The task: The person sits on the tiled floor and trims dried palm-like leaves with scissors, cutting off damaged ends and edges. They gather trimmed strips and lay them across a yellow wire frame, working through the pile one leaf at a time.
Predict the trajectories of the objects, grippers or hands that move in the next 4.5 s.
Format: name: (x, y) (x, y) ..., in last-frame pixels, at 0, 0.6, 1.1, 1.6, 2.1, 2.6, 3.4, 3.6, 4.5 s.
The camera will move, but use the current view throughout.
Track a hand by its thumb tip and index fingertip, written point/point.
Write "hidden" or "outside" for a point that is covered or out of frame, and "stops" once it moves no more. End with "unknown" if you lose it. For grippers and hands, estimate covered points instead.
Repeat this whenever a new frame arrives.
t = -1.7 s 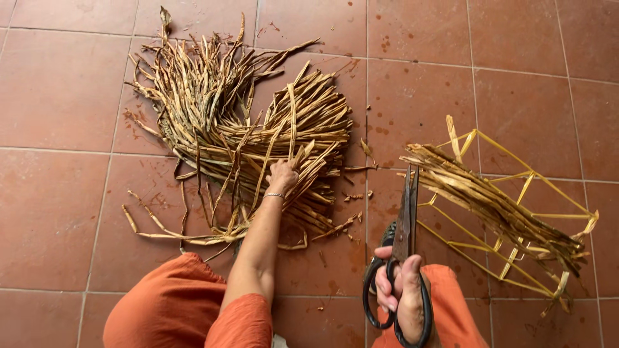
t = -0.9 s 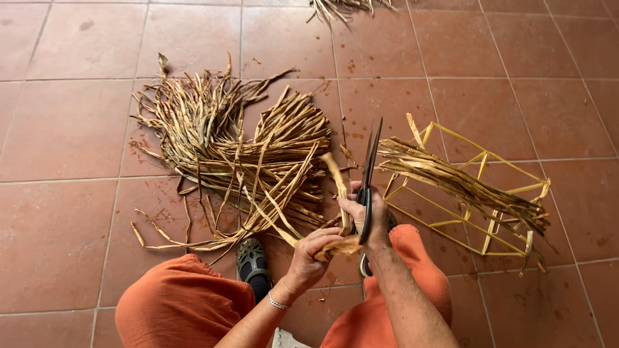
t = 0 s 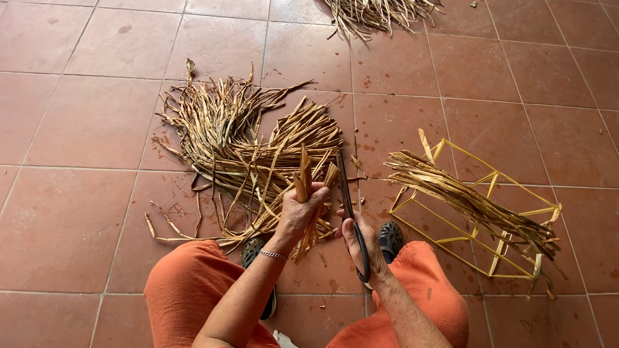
large black-handled scissors: (350, 217) (350, 222) (375, 217) (380, 233) (390, 249) (384, 216) (367, 214) stops
bunch of dried leaf strips: (306, 198) (310, 201) (237, 181) (264, 173) (276, 172) (318, 211) (329, 207) (318, 203) (311, 206)
left hand: (323, 190)/(326, 187) (329, 198)/(328, 196) (249, 160)/(254, 161) (266, 172)/(269, 175) (282, 175)/(285, 169) (331, 216)/(335, 198) (343, 203)/(348, 200) (334, 201)/(339, 198) (328, 204)/(329, 210)
right hand: (348, 221)/(339, 215) (347, 223)/(341, 223) (378, 212)/(358, 219) (385, 236)/(364, 241) (398, 252)/(376, 257) (365, 219)/(367, 212) (341, 230)/(352, 216) (349, 225)/(348, 215) (364, 224)/(350, 228)

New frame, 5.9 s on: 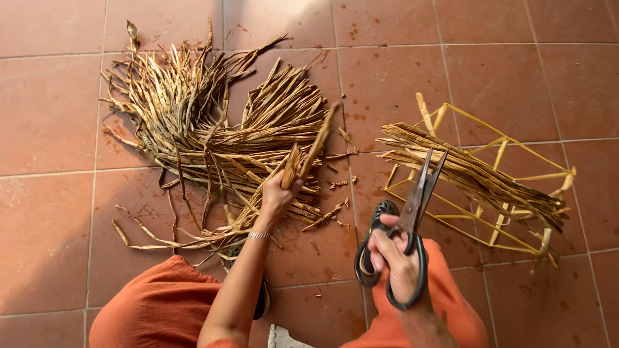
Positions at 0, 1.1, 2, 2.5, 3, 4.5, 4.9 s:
large black-handled scissors: (407, 224) (376, 197) (392, 196) (351, 211) (342, 222) (386, 223) (390, 244)
bunch of dried leaf strips: (288, 179) (309, 211) (311, 209) (285, 197) (285, 200) (250, 171) (279, 180)
left hand: (302, 182)/(299, 178) (334, 208)/(337, 207) (336, 213)/(339, 209) (308, 186)/(310, 183) (311, 190)/(313, 189) (262, 174)/(261, 168) (277, 175)/(276, 170)
right hand: (382, 235)/(381, 221) (340, 220)/(350, 197) (354, 206)/(369, 189) (339, 218)/(335, 205) (340, 231)/(332, 218) (399, 234)/(363, 228) (402, 260)/(371, 252)

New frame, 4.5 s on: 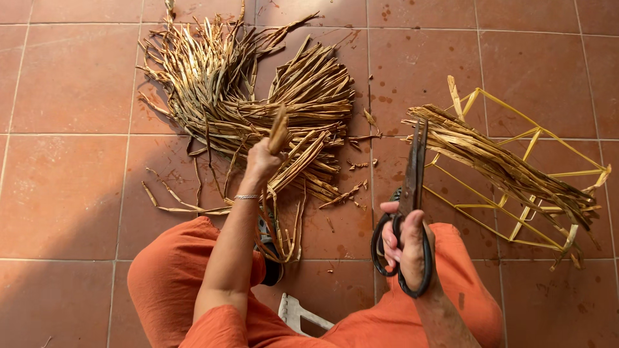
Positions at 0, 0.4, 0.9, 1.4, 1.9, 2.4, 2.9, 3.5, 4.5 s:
large black-handled scissors: (409, 203) (412, 225) (396, 218) (404, 210) (414, 221) (366, 198) (361, 197) (362, 204) (431, 203)
bunch of dried leaf strips: (274, 147) (300, 160) (302, 160) (301, 159) (310, 160) (305, 164) (307, 167) stops
left hand: (285, 151)/(284, 145) (298, 155)/(298, 150) (297, 165)/(303, 156) (301, 165)/(301, 152) (321, 154)/(318, 147) (323, 151)/(325, 144) (334, 162)/(335, 156) (337, 165)/(340, 160) (311, 164)/(311, 160)
right hand: (422, 214)/(384, 208) (423, 240)/(390, 233) (405, 229)/(374, 224) (413, 220)/(380, 216) (423, 233)/(387, 227) (363, 205)/(358, 192) (354, 205)/(351, 186) (358, 205)/(352, 208) (451, 209)/(402, 207)

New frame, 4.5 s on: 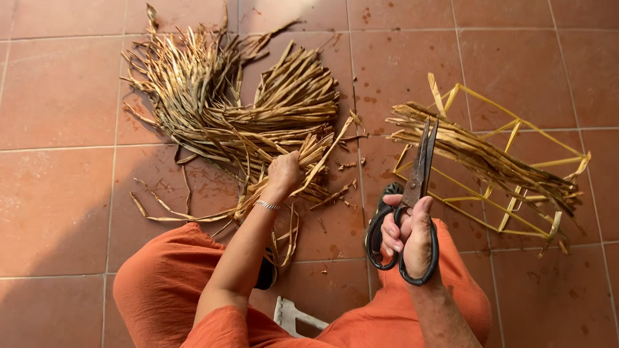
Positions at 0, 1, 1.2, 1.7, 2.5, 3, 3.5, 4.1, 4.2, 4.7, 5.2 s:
large black-handled scissors: (414, 196) (431, 202) (431, 188) (403, 176) (353, 196) (360, 193) (395, 192) (411, 223) (410, 225) (396, 211) (342, 181)
bunch of dried leaf strips: (298, 169) (318, 189) (326, 204) (330, 190) (305, 173) (309, 176) (215, 156) (287, 189) (291, 192) (303, 151) (289, 148)
left hand: (299, 166)/(299, 161) (335, 196)/(334, 194) (343, 214)/(340, 217) (352, 191)/(357, 181) (327, 166)/(330, 168) (328, 169)/(331, 173) (227, 144)/(201, 126) (310, 178)/(310, 174) (313, 184)/(312, 178) (318, 157)/(320, 151) (311, 144)/(314, 142)
right hand: (433, 201)/(388, 202) (394, 207)/(403, 192) (389, 192)/(412, 173) (361, 193)/(375, 175) (345, 208)/(345, 184) (356, 202)/(347, 198) (401, 199)/(373, 194) (424, 231)/(387, 223) (423, 236)/(384, 228) (405, 218)/(373, 213) (342, 186)/(329, 169)

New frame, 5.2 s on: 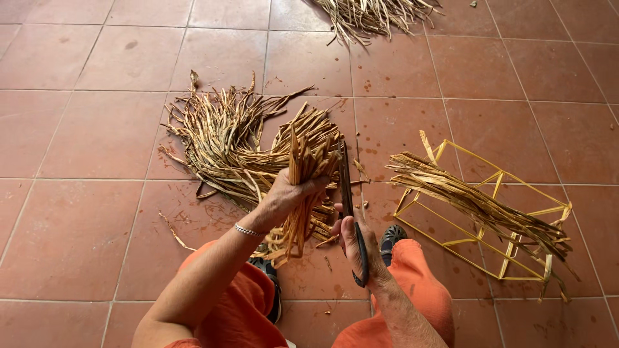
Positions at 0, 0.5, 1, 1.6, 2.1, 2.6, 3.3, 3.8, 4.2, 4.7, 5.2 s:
large black-handled scissors: (348, 215) (336, 211) (328, 210) (329, 211) (349, 198) (338, 210) (365, 196) (389, 194) (400, 196) (385, 198) (373, 199)
bunch of dried leaf strips: (306, 184) (302, 191) (294, 194) (295, 195) (296, 198) (292, 201) (293, 206) (302, 218) (299, 212) (312, 214) (319, 219)
left hand: (324, 181)/(326, 180) (322, 185)/(325, 181) (302, 175)/(305, 179) (310, 183)/(310, 181) (312, 186)/(319, 181) (311, 190)/(307, 191) (320, 204)/(311, 203) (330, 218)/(328, 218) (320, 208)/(319, 206) (330, 212)/(337, 207) (337, 221)/(343, 215)
right hand: (348, 218)/(338, 206) (330, 215)/(331, 199) (340, 210)/(312, 211) (328, 216)/(319, 207) (353, 203)/(333, 204) (336, 215)/(331, 198) (351, 205)/(345, 198) (354, 207)/(367, 190) (366, 205)/(381, 189) (351, 210)/(366, 194) (340, 216)/(355, 193)

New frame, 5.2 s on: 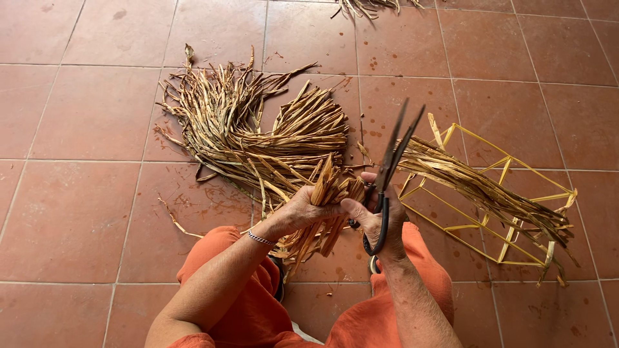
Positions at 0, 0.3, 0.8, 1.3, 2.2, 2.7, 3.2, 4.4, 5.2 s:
large black-handled scissors: (381, 186) (375, 186) (398, 179) (378, 183) (368, 194) (384, 182) (391, 174) (525, 266) (491, 248)
bunch of dried leaf strips: (324, 205) (327, 208) (328, 204) (335, 210) (322, 192) (322, 182) (373, 177) (424, 221) (438, 225)
left hand: (343, 208)/(349, 201) (343, 218)/(352, 194) (343, 201)/(348, 193) (350, 224)/(345, 202) (339, 202)/(331, 180) (342, 181)/(344, 173) (399, 194)/(387, 149) (299, 154)/(294, 162) (318, 208)/(329, 230)
right hand: (346, 202)/(362, 179) (347, 200)/(358, 184) (361, 192)/(376, 180) (352, 199)/(362, 181) (357, 219)/(374, 180) (364, 200)/(378, 178) (363, 179)/(367, 167) (531, 252)/(530, 250) (492, 225)/(482, 224)

